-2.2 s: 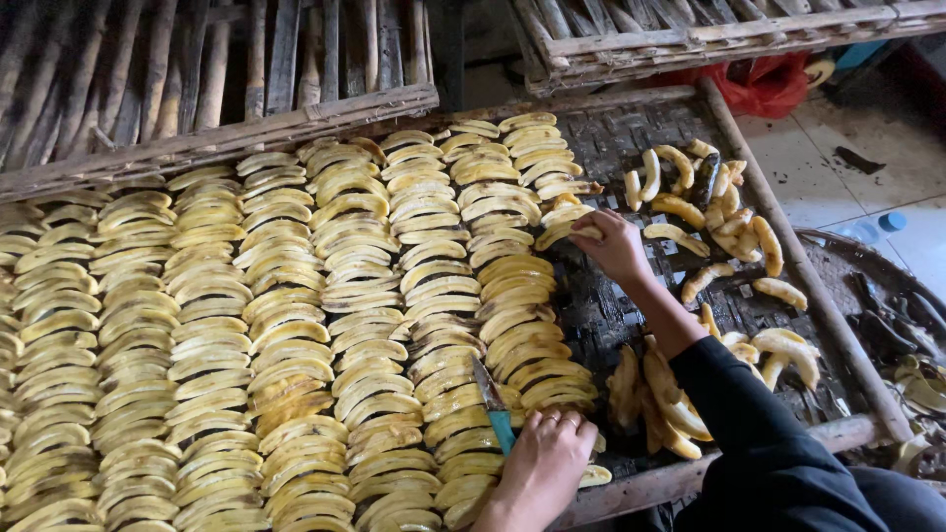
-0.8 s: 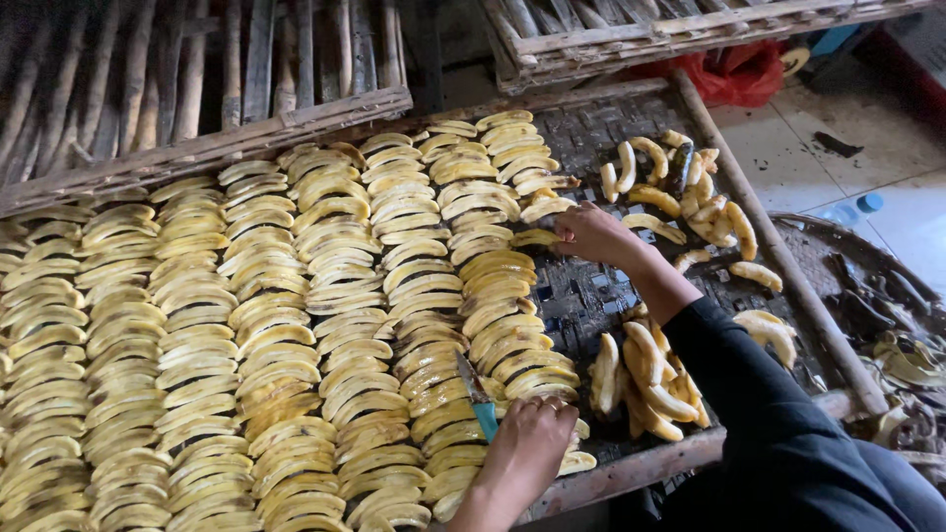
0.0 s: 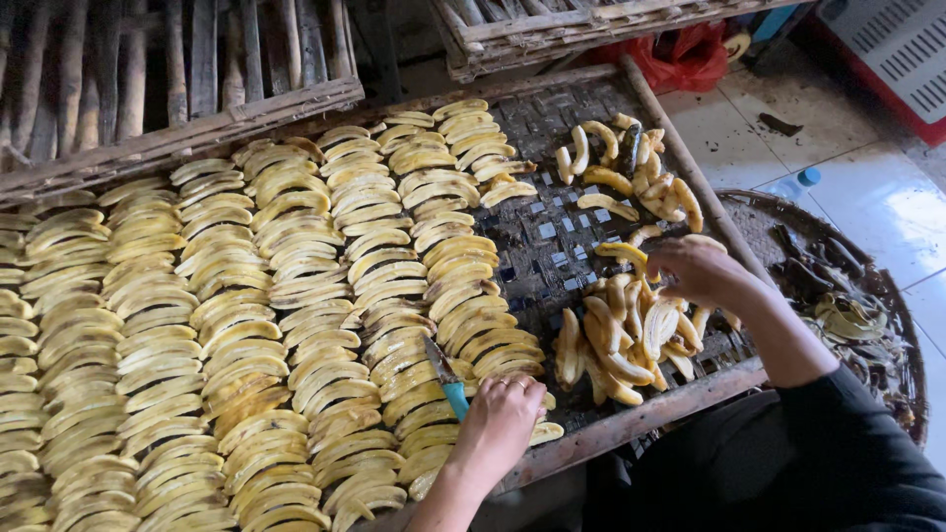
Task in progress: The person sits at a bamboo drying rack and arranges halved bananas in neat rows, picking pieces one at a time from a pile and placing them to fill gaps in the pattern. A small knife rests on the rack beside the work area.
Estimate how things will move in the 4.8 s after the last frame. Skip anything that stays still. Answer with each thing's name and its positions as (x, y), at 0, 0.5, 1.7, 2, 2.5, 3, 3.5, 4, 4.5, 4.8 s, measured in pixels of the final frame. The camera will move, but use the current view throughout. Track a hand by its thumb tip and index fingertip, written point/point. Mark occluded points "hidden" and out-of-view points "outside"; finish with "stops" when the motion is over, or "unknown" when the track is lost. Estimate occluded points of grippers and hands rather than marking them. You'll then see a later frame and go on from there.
halved banana slice: hidden hidden hidden hidden hidden hidden hidden hidden (642, 273) (615, 245)
right hand: (655, 301)/(650, 280) (647, 307)/(641, 292) (518, 219)/(531, 203) (509, 222)/(512, 210) (551, 213)/(559, 199) (660, 243)/(658, 241) (629, 327)/(642, 284) (636, 320)/(638, 272) (658, 285)/(658, 280) (633, 244)/(618, 231)

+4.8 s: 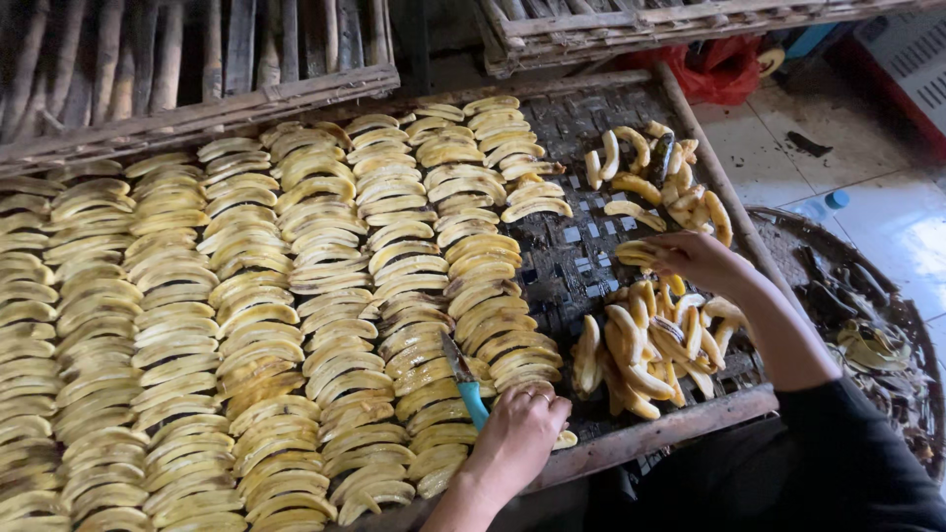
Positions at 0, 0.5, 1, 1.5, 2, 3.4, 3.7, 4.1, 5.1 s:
halved banana slice: (637, 254) (527, 223) (540, 219) stops
halved banana slice: hidden hidden hidden (596, 355) (545, 227) stops
right hand: (655, 255)/(640, 240) (535, 220)/(538, 218) (574, 234)/(588, 217) (591, 334)/(595, 329) (582, 222)/(576, 216) (585, 321)/(572, 308) (586, 240)/(583, 236) (586, 240)/(607, 224) (610, 338)/(609, 313)

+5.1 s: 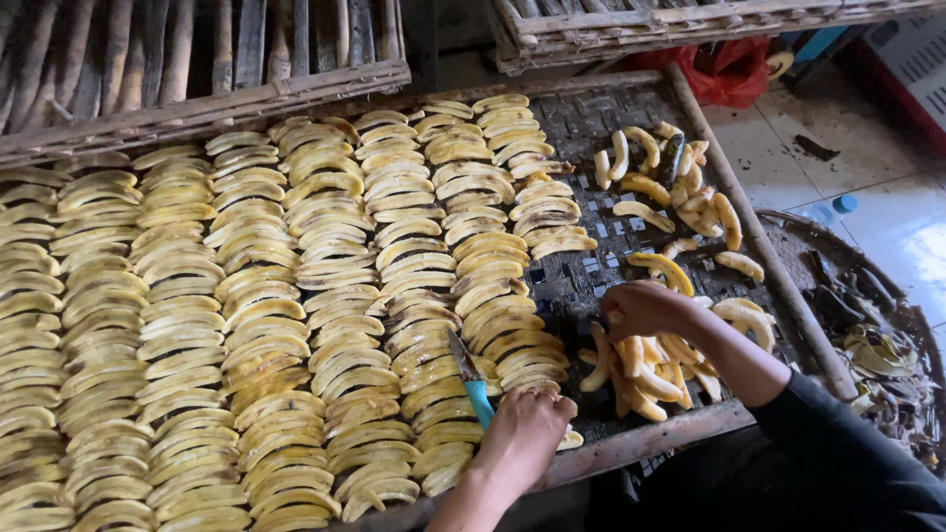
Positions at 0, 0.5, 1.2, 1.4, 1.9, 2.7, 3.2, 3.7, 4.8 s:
halved banana slice: (624, 347) (559, 258) stops
halved banana slice: hidden hidden (625, 355) (620, 348) (559, 290) (565, 277) stops
right hand: (614, 339)/(613, 314) (571, 268)/(577, 252) (648, 392)/(631, 346) (648, 383)/(626, 335) (589, 281)/(580, 285) (578, 266)/(585, 251) (582, 289)/(586, 260) (569, 288)/(569, 268) (623, 372)/(594, 326)

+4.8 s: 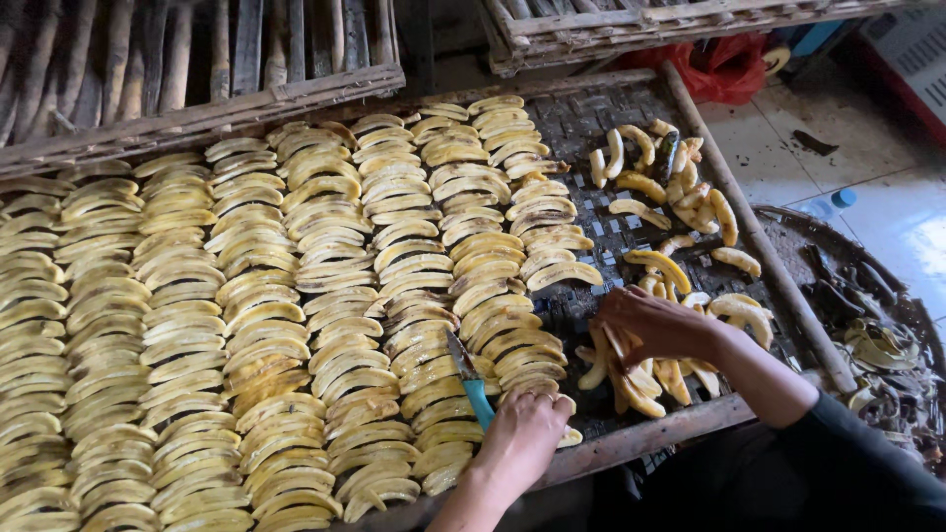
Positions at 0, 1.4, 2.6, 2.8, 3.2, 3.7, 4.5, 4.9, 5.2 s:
halved banana slice: (612, 341) (567, 280) stops
halved banana slice: hidden hidden (646, 284) (650, 262) (527, 303) (545, 301) (574, 307) stops
halved banana slice: hidden hidden hidden hidden hidden hidden (577, 323) (593, 261) (597, 243)
left hand: (556, 423)/(558, 414) (554, 419)/(559, 408) (579, 348)/(551, 332) (568, 334)/(546, 320) (572, 349)/(556, 326) (570, 344)/(548, 337) (573, 333)/(566, 314) (623, 342)/(568, 312) (625, 333)/(572, 315)
right hand: (624, 371)/(594, 325) (610, 274)/(595, 273) (636, 293)/(635, 265) (637, 256)/(634, 244) (518, 296)/(507, 291) (567, 311)/(560, 299) (591, 327)/(577, 307) (614, 265)/(609, 255) (619, 249)/(612, 239)

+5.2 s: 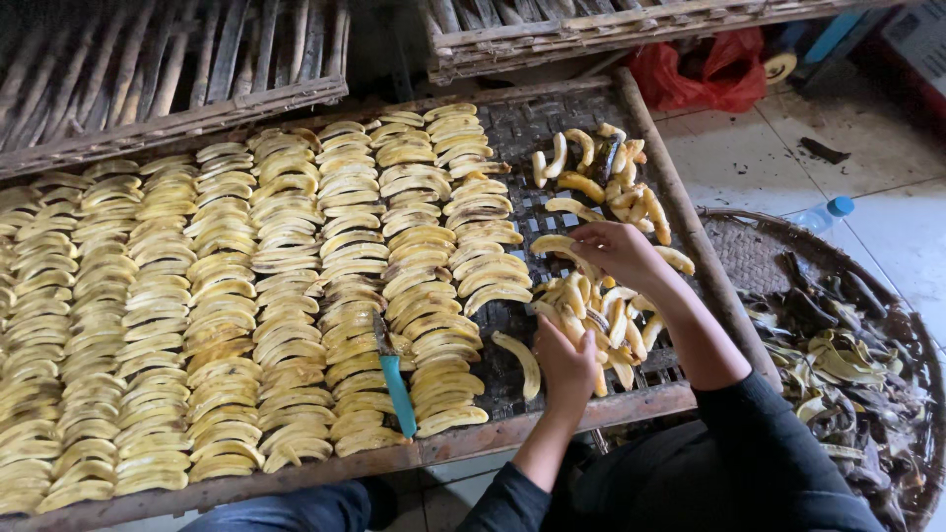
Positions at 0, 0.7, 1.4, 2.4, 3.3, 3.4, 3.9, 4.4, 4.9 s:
halved banana slice: (556, 244) (498, 307) (501, 310) (510, 310) stops
halved banana slice: (522, 361) (507, 343) (513, 358) (507, 346) (513, 323) stops
halved banana slice: hidden hidden hidden hidden hidden hidden (647, 323) (546, 321) (515, 341)
left hand: (591, 335)/(541, 316) (565, 381)/(547, 342) (525, 389)/(526, 355) (491, 344)/(533, 331) (569, 378)/(558, 350) (576, 376)/(573, 347) (650, 362)/(620, 328) (503, 339)/(490, 325) (499, 357)/(494, 345)
right hand: (575, 249)/(572, 240) (506, 305)/(503, 298) (525, 314)/(528, 300) (517, 357)/(504, 335) (552, 320)/(565, 294) (572, 327)/(579, 300) (660, 331)/(633, 303) (574, 324)/(563, 319) (527, 340)/(536, 320)

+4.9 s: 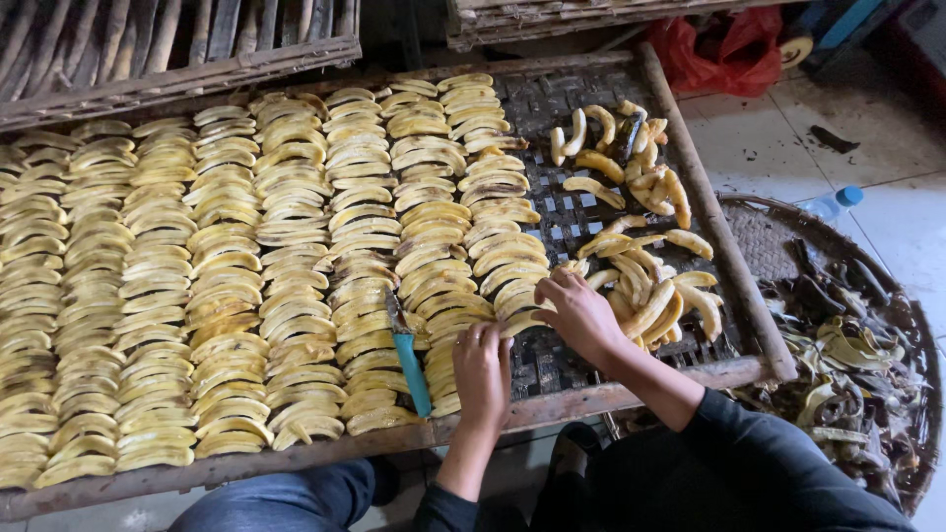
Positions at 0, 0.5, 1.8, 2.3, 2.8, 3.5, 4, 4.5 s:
halved banana slice: hidden hidden (599, 314) (517, 344) (531, 337) stops
halved banana slice: hidden hidden hidden hidden hidden (560, 353) (534, 364) (544, 381)
left hand: (507, 336)/(503, 325) (556, 340)/(543, 324) (580, 318)/(580, 323) (496, 368)/(483, 342) (498, 350)/(490, 353) (585, 353)/(568, 340) (532, 373)/(523, 361) (505, 394)/(509, 381)
right hand: (536, 320)/(545, 300) (646, 301)/(634, 280) (604, 323)/(591, 295) (543, 348)/(541, 329) (555, 325)/(557, 318) (580, 368)/(569, 339) (567, 356)/(565, 357) (572, 371)/(561, 364)

